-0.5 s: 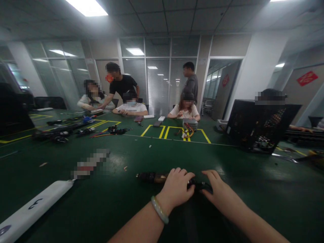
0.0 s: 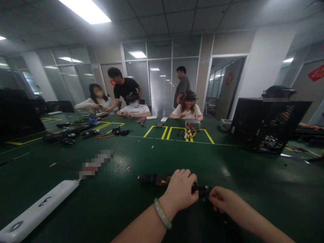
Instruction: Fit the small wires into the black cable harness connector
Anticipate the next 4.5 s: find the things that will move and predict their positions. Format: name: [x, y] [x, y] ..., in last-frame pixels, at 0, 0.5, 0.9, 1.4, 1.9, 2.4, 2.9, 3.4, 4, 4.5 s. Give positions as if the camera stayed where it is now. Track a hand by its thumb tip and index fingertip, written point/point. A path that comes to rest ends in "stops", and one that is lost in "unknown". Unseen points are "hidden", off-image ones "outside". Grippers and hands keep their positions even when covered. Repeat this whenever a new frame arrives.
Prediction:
black cylindrical cable harness connector: [172, 183] [171, 183] [170, 186] [171, 186] [170, 186] [170, 186] [170, 186] [170, 186] [169, 187] [168, 190]
left hand: [199, 192]/[196, 185] [201, 191]/[200, 189] [200, 193]/[199, 193] [199, 193]/[200, 191] [198, 192]/[201, 189] [199, 192]/[199, 190] [199, 192]/[199, 190] [199, 191]/[200, 191] [199, 193]/[200, 192] [198, 198]/[201, 197]
right hand: [210, 199]/[210, 203] [205, 194]/[206, 195] [209, 196]/[207, 196] [209, 196]/[209, 197] [208, 195]/[207, 196] [207, 196]/[208, 197] [207, 196]/[207, 197] [208, 196]/[208, 197] [209, 200]/[209, 200] [209, 202]/[208, 202]

